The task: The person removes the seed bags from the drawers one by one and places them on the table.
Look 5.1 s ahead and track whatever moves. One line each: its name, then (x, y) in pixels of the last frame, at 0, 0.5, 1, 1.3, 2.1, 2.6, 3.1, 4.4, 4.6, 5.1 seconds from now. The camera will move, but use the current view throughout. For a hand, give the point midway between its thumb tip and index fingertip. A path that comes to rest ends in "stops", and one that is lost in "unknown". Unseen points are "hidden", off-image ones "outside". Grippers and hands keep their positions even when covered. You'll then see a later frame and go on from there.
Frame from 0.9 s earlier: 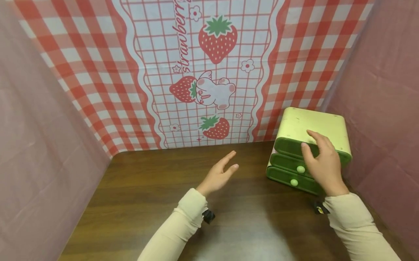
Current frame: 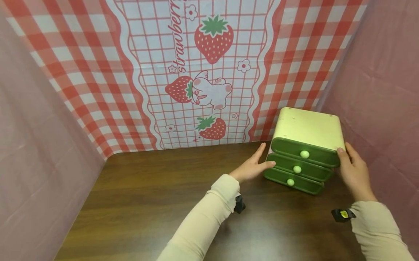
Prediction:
green three-drawer mini cabinet: (306, 146) (305, 145) (305, 146) (298, 146) (271, 147) (249, 148) (232, 150) (219, 151) stops
dark green drawer with round knob: (306, 153) (305, 152) (305, 153) (298, 154) (272, 156) (251, 157) (233, 160) (221, 161) stops

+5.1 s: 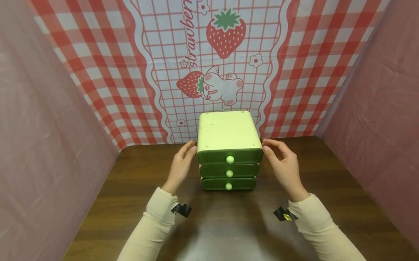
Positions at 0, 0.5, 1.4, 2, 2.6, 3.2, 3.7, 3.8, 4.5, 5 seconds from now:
dark green drawer with round knob: (230, 157) (230, 157) (230, 157) (232, 164) (235, 174) (237, 180) stops
left hand: (199, 143) (205, 136) stops
right hand: (266, 144) (238, 160) (230, 160) (232, 170) (237, 187) (238, 203) (239, 207) (239, 208) (258, 210) (249, 166)

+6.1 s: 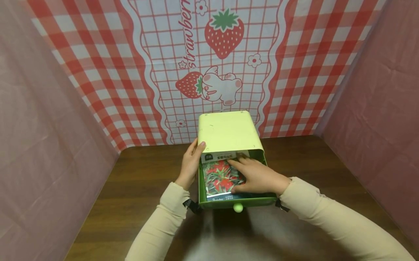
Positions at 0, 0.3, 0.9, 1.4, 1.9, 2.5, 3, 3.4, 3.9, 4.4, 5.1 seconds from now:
red flower seed packet: (223, 178) (221, 178) (221, 178) (222, 178) (224, 175) (231, 175) (237, 189) (250, 162) (274, 128) (286, 127) (277, 151)
right hand: (233, 174) (233, 171) (240, 160) (238, 172) (239, 172) (245, 175) (254, 184) (269, 163) (290, 132) (301, 129) (290, 153)

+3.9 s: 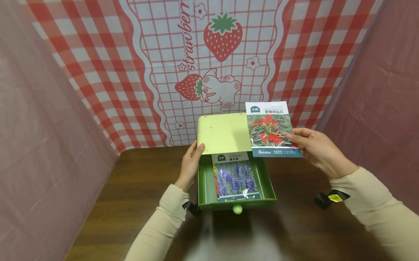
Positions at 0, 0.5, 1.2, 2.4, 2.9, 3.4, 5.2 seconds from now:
red flower seed packet: (272, 130) (284, 128) (275, 152) (269, 164) stops
right hand: (288, 133) (299, 130) (289, 154) (279, 169) (278, 168) (274, 145) (233, 173)

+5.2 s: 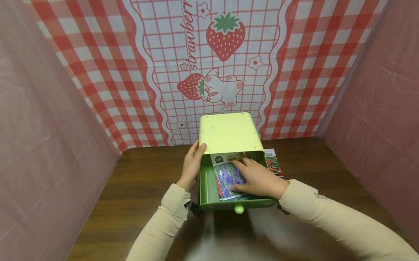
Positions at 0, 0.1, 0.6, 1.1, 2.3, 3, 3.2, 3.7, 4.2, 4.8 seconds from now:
lavender seed packet: (232, 178) (232, 178) (228, 178) (225, 179) (222, 179) (223, 176) (226, 175) (233, 180) (238, 187) (273, 137)
right hand: (235, 173) (235, 173) (233, 171) (233, 167) (240, 167) (244, 176) (246, 173) (255, 178) (260, 185) (289, 142)

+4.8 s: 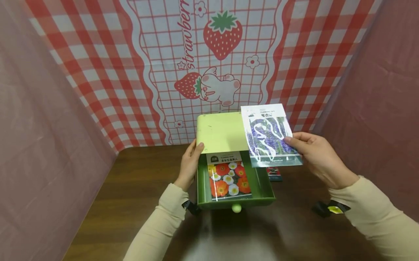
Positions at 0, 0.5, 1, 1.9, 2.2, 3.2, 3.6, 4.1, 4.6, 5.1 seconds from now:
lavender seed packet: (270, 136) (291, 130) (293, 143) (292, 161) (290, 162) (287, 164) stops
right hand: (286, 140) (307, 132) (308, 143) (305, 160) (305, 166) (301, 169) (295, 147) (270, 141) (240, 165) (233, 175)

